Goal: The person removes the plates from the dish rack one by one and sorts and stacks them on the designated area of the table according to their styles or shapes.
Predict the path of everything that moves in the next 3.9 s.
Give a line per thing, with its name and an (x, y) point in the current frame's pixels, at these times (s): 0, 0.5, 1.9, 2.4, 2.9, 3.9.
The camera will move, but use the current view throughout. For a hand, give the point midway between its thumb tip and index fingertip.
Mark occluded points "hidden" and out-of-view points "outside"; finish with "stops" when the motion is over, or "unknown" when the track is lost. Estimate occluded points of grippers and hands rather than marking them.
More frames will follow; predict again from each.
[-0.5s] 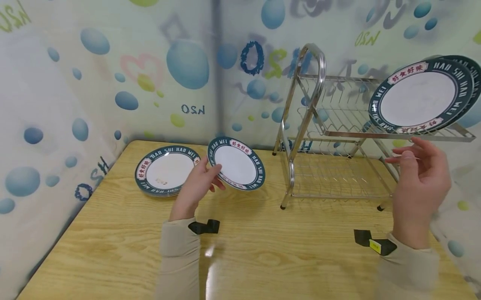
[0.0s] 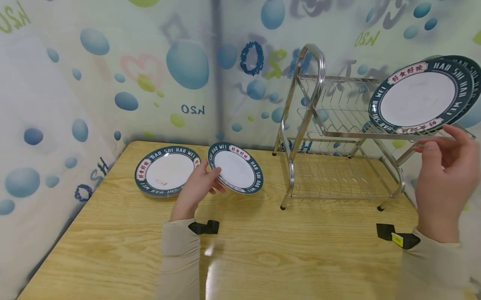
white plate with teal lettered rim: (235, 167) (234, 169) (227, 171) (229, 173) (229, 176) (232, 179)
left hand: (216, 165) (214, 166) (208, 170) (210, 172) (211, 176) (208, 177)
right hand: (440, 133) (455, 123) (453, 121) (446, 119) unknown

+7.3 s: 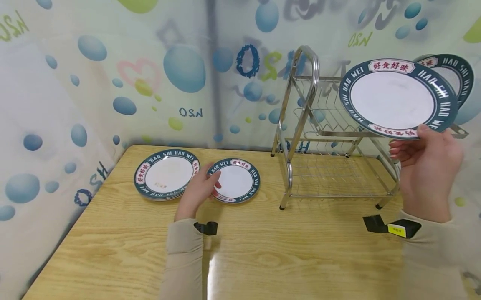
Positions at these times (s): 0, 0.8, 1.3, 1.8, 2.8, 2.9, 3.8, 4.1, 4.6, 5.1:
white plate with teal lettered rim: (397, 99) (374, 114) (356, 123) (336, 129) (303, 141) (299, 142) (272, 147) (270, 146) (260, 151) (254, 153)
left hand: (213, 167) (221, 158) (224, 157) (236, 159) (251, 164) (253, 166) (242, 163) (241, 161) (229, 157) (224, 157)
right hand: (418, 121) (397, 137) (379, 148) (359, 153) (321, 162) (318, 164) (288, 168) (287, 167) (294, 159) (297, 157)

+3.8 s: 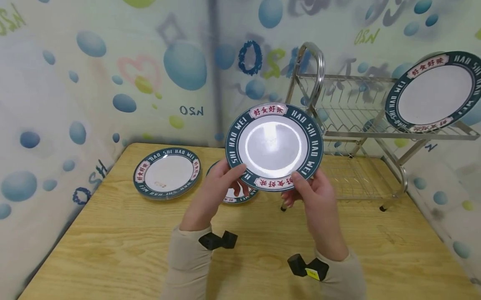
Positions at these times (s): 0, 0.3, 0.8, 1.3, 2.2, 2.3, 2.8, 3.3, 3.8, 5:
white plate with teal lettered rim: (274, 147) (272, 146) (262, 151) (256, 153) (245, 159) (245, 159) (243, 162) (235, 164) (234, 167) (233, 173)
left hand: (243, 164) (242, 161) (230, 157) (224, 157) (219, 162) (219, 163) (220, 164) (218, 168) (217, 168) (215, 173)
right hand: (290, 169) (289, 168) (297, 159) (300, 158) (345, 156) (350, 156) (373, 157) (415, 145) (455, 124) (462, 108)

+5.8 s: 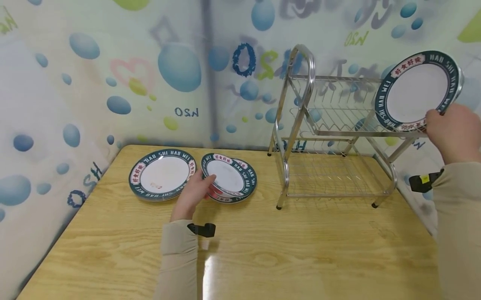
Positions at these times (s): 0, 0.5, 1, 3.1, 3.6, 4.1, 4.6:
white plate with teal lettered rim: (225, 175) (224, 177) (225, 177) (230, 180) (226, 189) stops
white plate with teal lettered rim: (417, 92) (426, 90) hidden hidden hidden (394, 103) (337, 120)
left hand: (210, 175) (206, 176) (198, 175) (200, 180) (206, 167) (213, 159) (226, 158)
right hand: (434, 115) (444, 115) unknown

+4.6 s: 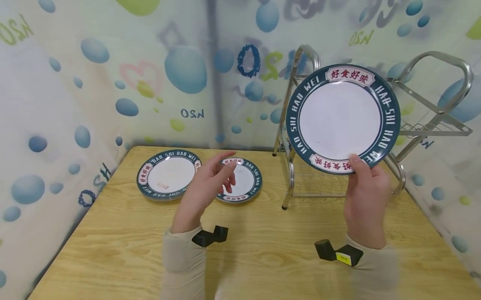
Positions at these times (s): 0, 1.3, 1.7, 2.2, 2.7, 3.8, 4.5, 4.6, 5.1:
white plate with teal lettered rim: (343, 119) (255, 144) (249, 150) (245, 153) (239, 157) (234, 169) (234, 173) stops
left hand: (232, 158) (218, 157) (214, 157) (211, 157) (207, 161) (201, 169) (205, 174) stops
right hand: (351, 148) (272, 164) (272, 161) (270, 162) (262, 167) (256, 176) (257, 180) (257, 181) (255, 185)

